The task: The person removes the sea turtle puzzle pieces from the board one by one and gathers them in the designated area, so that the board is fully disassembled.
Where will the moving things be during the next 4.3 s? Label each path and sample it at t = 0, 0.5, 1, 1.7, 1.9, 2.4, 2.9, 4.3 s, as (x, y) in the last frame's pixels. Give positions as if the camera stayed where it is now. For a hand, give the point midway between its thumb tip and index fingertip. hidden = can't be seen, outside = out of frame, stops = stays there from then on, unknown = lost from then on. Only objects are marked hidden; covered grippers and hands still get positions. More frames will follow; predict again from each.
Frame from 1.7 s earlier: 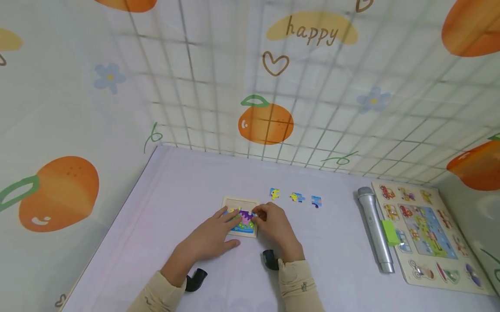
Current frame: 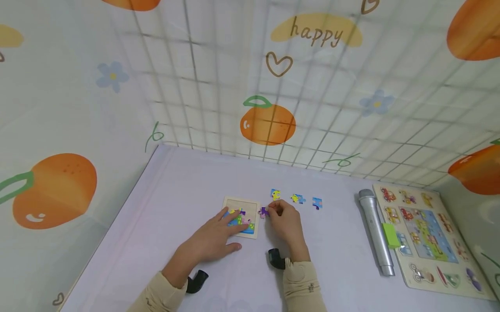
purple and pink puzzle piece: (263, 212) (278, 212) (301, 214) (315, 216) (316, 216) (318, 216) (318, 215) hidden
right hand: (267, 209) (281, 210) (304, 212) (320, 214) (321, 213) (315, 214) (316, 214) (300, 200)

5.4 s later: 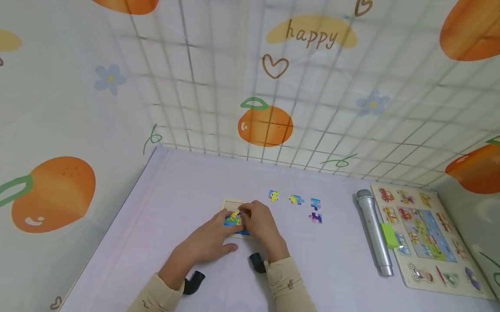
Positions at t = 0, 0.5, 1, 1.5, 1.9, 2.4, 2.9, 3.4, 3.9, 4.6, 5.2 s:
green, yellow and purple puzzle piece: (237, 218) (237, 217) (237, 217) (236, 216) (246, 215) (257, 216) (265, 216) (278, 215) (289, 215) (296, 214) (296, 214)
right hand: (239, 211) (240, 211) (239, 210) (237, 210) (246, 208) (257, 210) (265, 209) (278, 211) (289, 211) (297, 210) (297, 209)

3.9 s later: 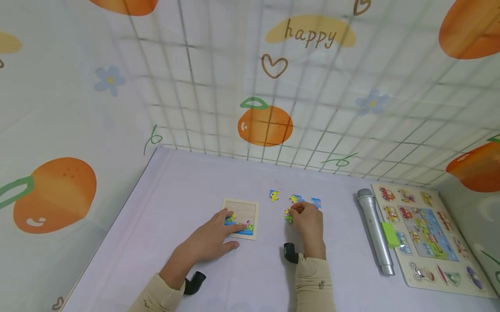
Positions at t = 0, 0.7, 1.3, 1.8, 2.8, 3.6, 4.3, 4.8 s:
right hand: (289, 211) (297, 209) (297, 209) (297, 209) (295, 212) (286, 206) (245, 209) (237, 213)

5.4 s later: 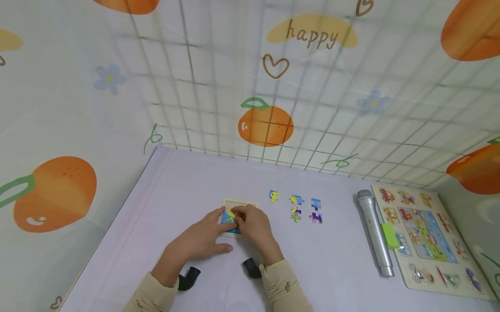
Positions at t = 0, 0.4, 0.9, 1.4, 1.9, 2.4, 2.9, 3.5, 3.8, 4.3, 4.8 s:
blue and yellow puzzle piece: (229, 217) (228, 216) (227, 217) (228, 215) (235, 212) (242, 213) (251, 213) (256, 214) (256, 213) (258, 214) (265, 213)
right hand: (232, 215) (233, 215) (231, 214) (232, 212) (237, 209) (243, 208) (253, 209) (258, 210) (258, 210) (261, 210) (267, 209)

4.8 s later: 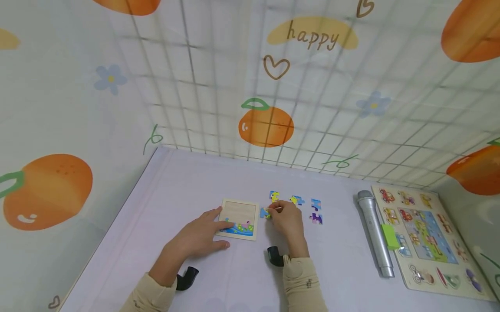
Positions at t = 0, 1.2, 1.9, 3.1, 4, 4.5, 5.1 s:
right hand: (267, 210) (270, 212) (270, 211) (265, 208) (244, 226) stops

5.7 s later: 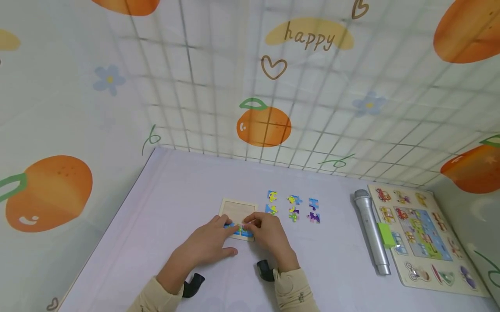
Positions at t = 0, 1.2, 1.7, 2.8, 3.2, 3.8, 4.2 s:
blue puzzle piece with pink and green detail: (247, 230) (254, 230) (260, 231) (292, 234) (304, 235) (314, 234) (317, 234)
right hand: (243, 224) (253, 225) (258, 226) (290, 229) (301, 230) (312, 229) (315, 229)

